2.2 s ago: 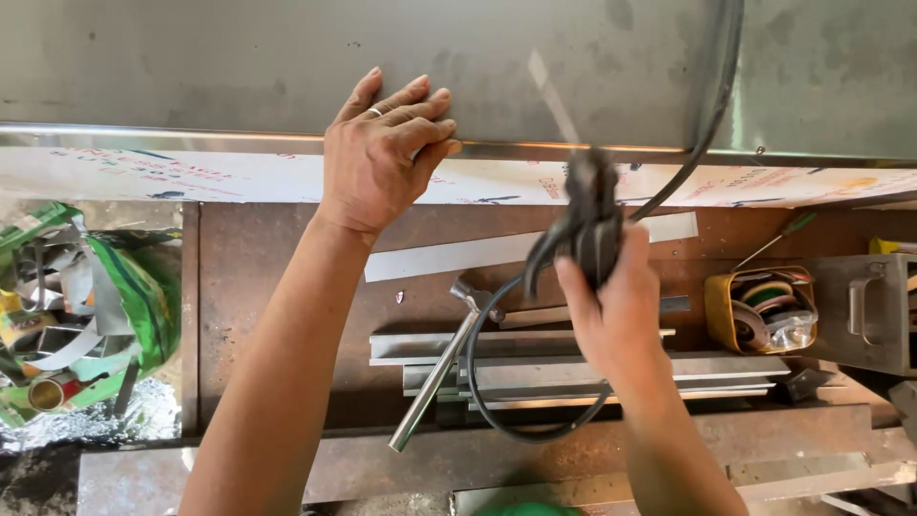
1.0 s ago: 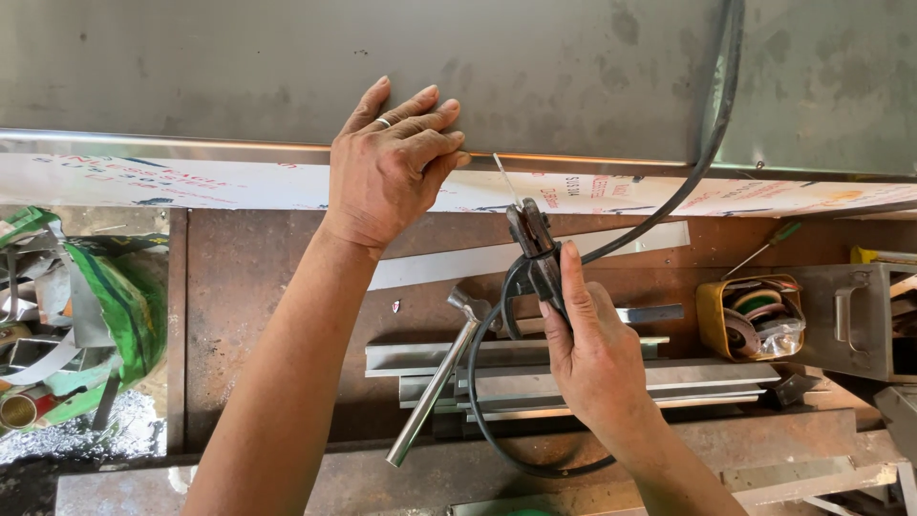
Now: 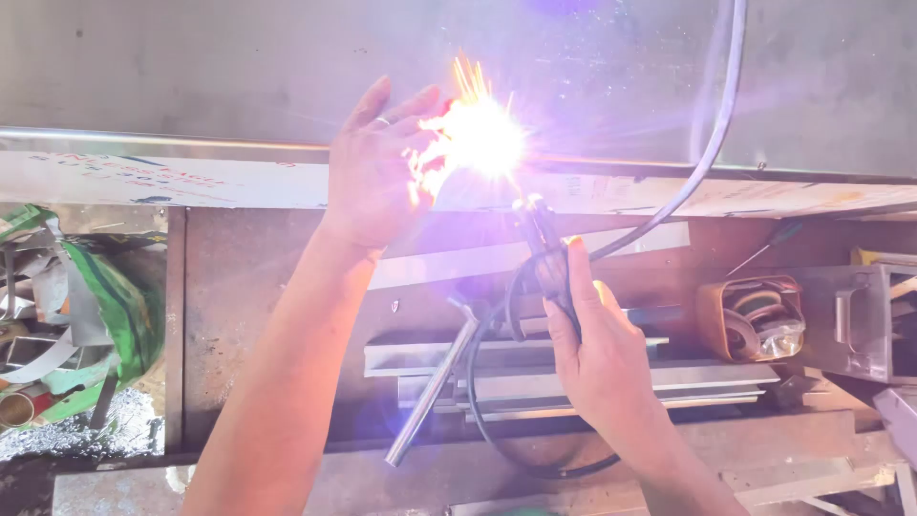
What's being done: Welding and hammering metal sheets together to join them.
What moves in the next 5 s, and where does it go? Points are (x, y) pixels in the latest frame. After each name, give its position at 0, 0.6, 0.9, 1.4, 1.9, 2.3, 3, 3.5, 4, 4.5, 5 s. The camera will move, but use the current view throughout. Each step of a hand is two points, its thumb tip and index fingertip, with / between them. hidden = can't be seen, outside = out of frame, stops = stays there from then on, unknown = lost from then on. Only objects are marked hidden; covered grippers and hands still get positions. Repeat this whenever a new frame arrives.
black welding electrode holder with rod and cable: (549, 265) (555, 267) (577, 271) (610, 287) (654, 320) (685, 327) (679, 344) (682, 348) (668, 339) (678, 346) (599, 353)
ball-peen hammer with steel handle: (444, 367) (444, 367) (444, 367) (444, 367) (444, 367) (388, 244) (384, 245) (456, 115) (433, 94) (340, 401) outside
left hand: (464, 155)/(453, 145) (465, 156)/(454, 147) (464, 154)/(452, 146) (465, 152)/(453, 140) (402, 121)/(395, 106) (394, 239)/(372, 243) (391, 252)/(372, 248) (425, 116)/(396, 118) (396, 102)/(368, 92) (361, 413)/(334, 422) outside
right hand: (551, 306)/(580, 238) (551, 310)/(587, 243) (567, 312)/(612, 252) (591, 327)/(650, 270) (630, 355)/(696, 307) (660, 363)/(726, 316) (657, 379)/(720, 335) (663, 386)/(711, 339) (650, 376)/(694, 330) (658, 380)/(694, 329) (594, 381)/(602, 333)

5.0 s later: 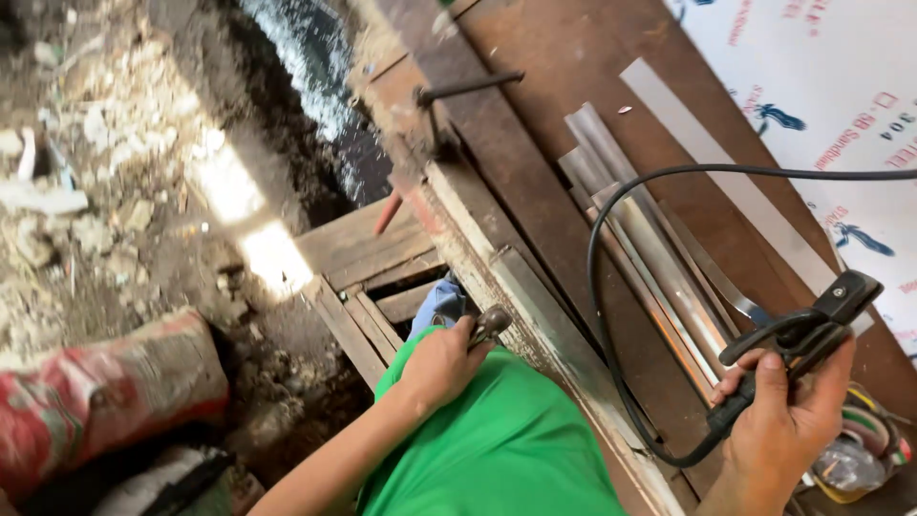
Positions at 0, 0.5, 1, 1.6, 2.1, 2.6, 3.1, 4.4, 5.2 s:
black welding electrode holder with rod and cable: (802, 335) (757, 324) (797, 218) (752, 283) (710, 323) (681, 365) (652, 349) (743, 63) (768, 73)
ball-peen hammer with steel handle: (484, 330) (451, 368) (359, 374) (359, 292) (582, 208) (594, 244) (573, 219) (573, 219) (539, 212)
left hand: (490, 347)/(469, 338) (460, 384)/(437, 382) (363, 391)/(350, 377) (359, 311)/(346, 300) (556, 227)/(561, 221) (605, 251)/(620, 226) outside outside (568, 205)/(550, 208)
right hand: (770, 351)/(824, 324) (729, 339)/(765, 307) (763, 249)/(816, 225) (711, 299)/(777, 301) (675, 329)/(731, 334) (652, 362)/(700, 376) (624, 349)/(673, 359) (701, 89)/(775, 49) (720, 95)/(805, 60)

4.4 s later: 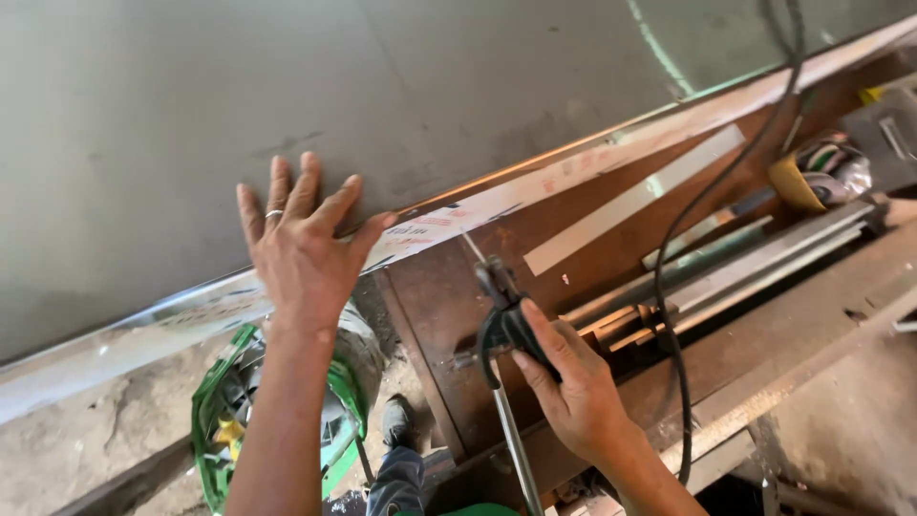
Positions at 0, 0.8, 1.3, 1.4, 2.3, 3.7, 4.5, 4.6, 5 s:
black welding electrode holder with rod and cable: (514, 318) (539, 305) (576, 306) (581, 305) (641, 336) (538, 358) (470, 307) (463, 309) (461, 305)
ball-peen hammer with steel handle: (503, 409) (469, 406) (394, 321) (387, 316) (432, 297) (361, 291) (299, 286) stops
left hand: (385, 218)/(349, 179) (472, 373)/(462, 383) (420, 333)/(416, 324) (414, 328)/(410, 319) (451, 306)/(446, 299) (381, 267)/(367, 277) (335, 251)/(302, 240) (336, 252)/(306, 243) (338, 278)/(317, 265)
right hand: (516, 358)/(525, 300) (529, 342)/(557, 289) (562, 345)/(604, 292) (568, 345)/(610, 292) (616, 372)/(667, 326) (540, 395)/(567, 345) (475, 362)/(490, 289) (472, 358)/(485, 287) (470, 357)/(482, 282)

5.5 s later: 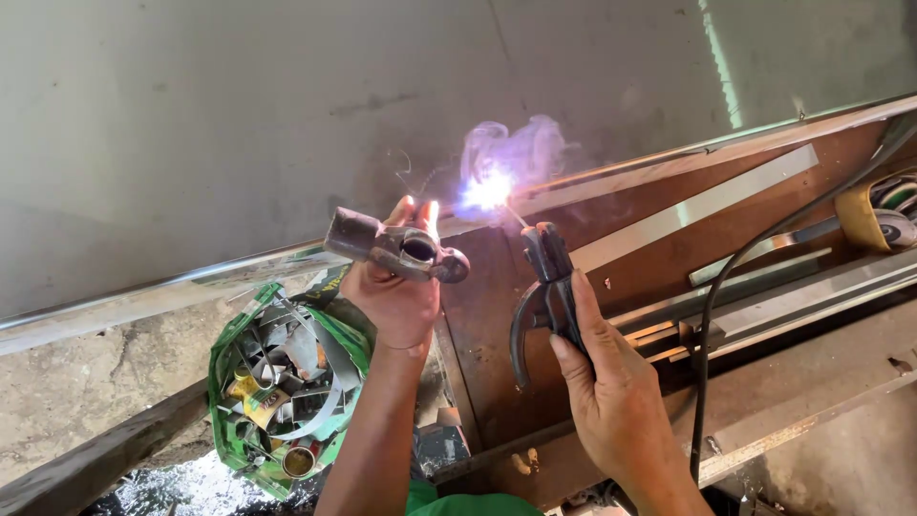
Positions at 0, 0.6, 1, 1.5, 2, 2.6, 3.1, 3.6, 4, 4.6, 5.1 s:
black welding electrode holder with rod and cable: (556, 291) (635, 308) (689, 320) (683, 320) (674, 310) (679, 320) (662, 321) (666, 322) (647, 331) (539, 330) (469, 374)
ball-peen hammer with steel handle: (401, 248) (424, 217) (505, 211) (526, 195) (483, 294) (512, 353) (495, 385) stops
left hand: (432, 230)/(406, 211) (443, 212)/(426, 194) (494, 234)/(476, 220) (529, 177)/(497, 159) (499, 283)/(494, 237) (525, 317)/(519, 309) (55, 257)/(129, 280) (85, 222)/(136, 247) (35, 257)/(91, 284) (255, 266)/(216, 247) (153, 247)/(207, 270)
right hand: (556, 342)/(583, 270) (627, 360)/(662, 296) (669, 368)/(710, 312) (668, 365)/(704, 309) (661, 352)/(700, 299) (644, 339)/(660, 302) (644, 352)/(700, 309) (639, 348)/(675, 308) (620, 349)/(633, 322) (541, 364)/(557, 309) (483, 398)/(485, 337)

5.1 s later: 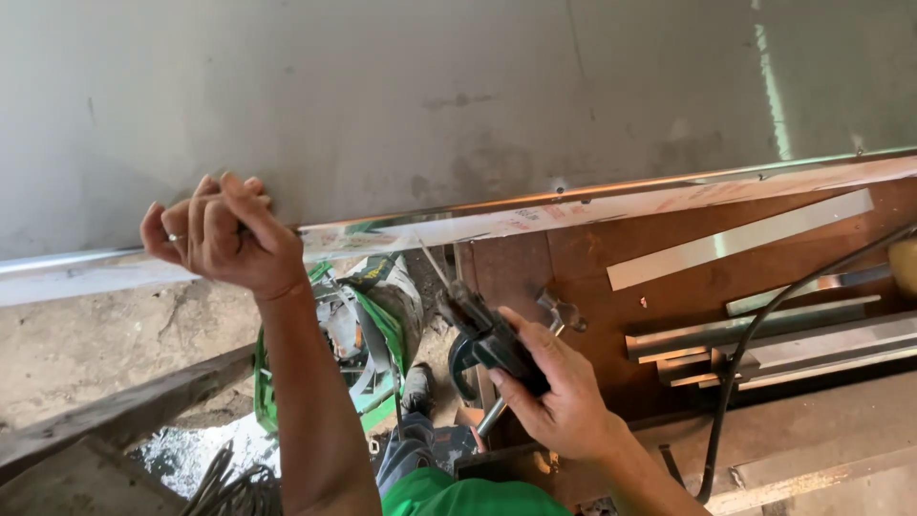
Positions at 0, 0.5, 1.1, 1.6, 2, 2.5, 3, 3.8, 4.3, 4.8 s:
black welding electrode holder with rod and cable: (490, 341) (492, 329) (472, 318) (475, 289) (476, 290) (451, 325) (442, 320) (355, 102) (395, 135) (421, 321)
left hand: (219, 175)/(262, 206) (218, 174)/(265, 209) (217, 177)/(245, 224) (165, 170)/(186, 227) (183, 168)/(203, 222) (242, 157)/(254, 215) (269, 161)/(271, 217) (234, 166)/(254, 220) stops
right hand: (500, 367)/(511, 308) (497, 360)/(509, 301) (485, 366)/(481, 297) (495, 336)/(493, 269) (502, 338)/(501, 271) (470, 373)/(463, 303) (455, 373)/(449, 306) (356, 223)/(383, 53) (395, 193)/(431, 104) (443, 366)/(423, 306)

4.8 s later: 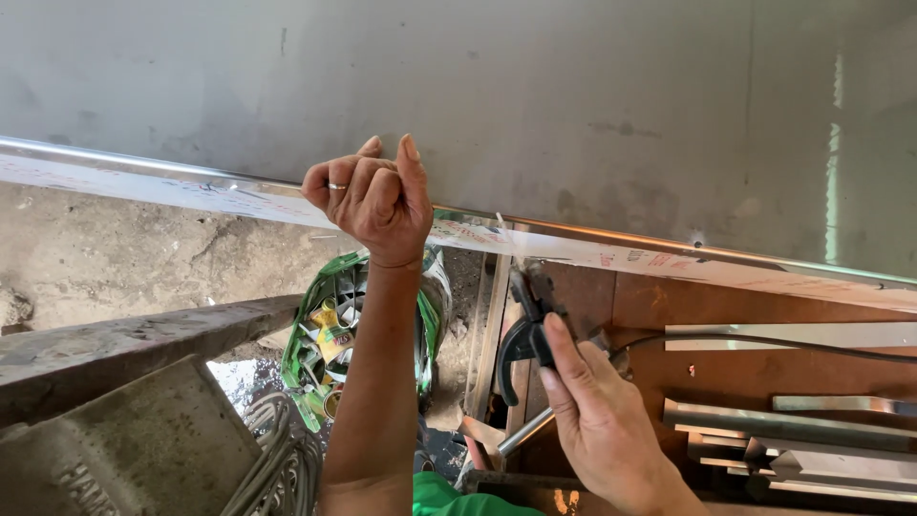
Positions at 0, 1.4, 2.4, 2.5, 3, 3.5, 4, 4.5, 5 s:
black welding electrode holder with rod and cable: (539, 333) (531, 336) (566, 341) (584, 343) outside outside outside outside outside
ball-peen hammer with steel handle: (545, 419) (545, 419) (545, 419) (545, 419) (545, 419) (636, 397) (540, 484) (495, 430) (588, 408)
left hand: (405, 134)/(402, 191) (416, 140)/(411, 190) (427, 139)/(421, 192) (424, 137)/(418, 191) (611, 317)/(600, 311) (617, 389)/(599, 369) (497, 336)/(520, 317) (497, 305)/(503, 310) (593, 391)/(571, 383)
right hand: (541, 381)/(556, 321) (537, 383)/(541, 327) (555, 387)/(577, 338) (574, 384)/(604, 339) outside outside outside outside outside

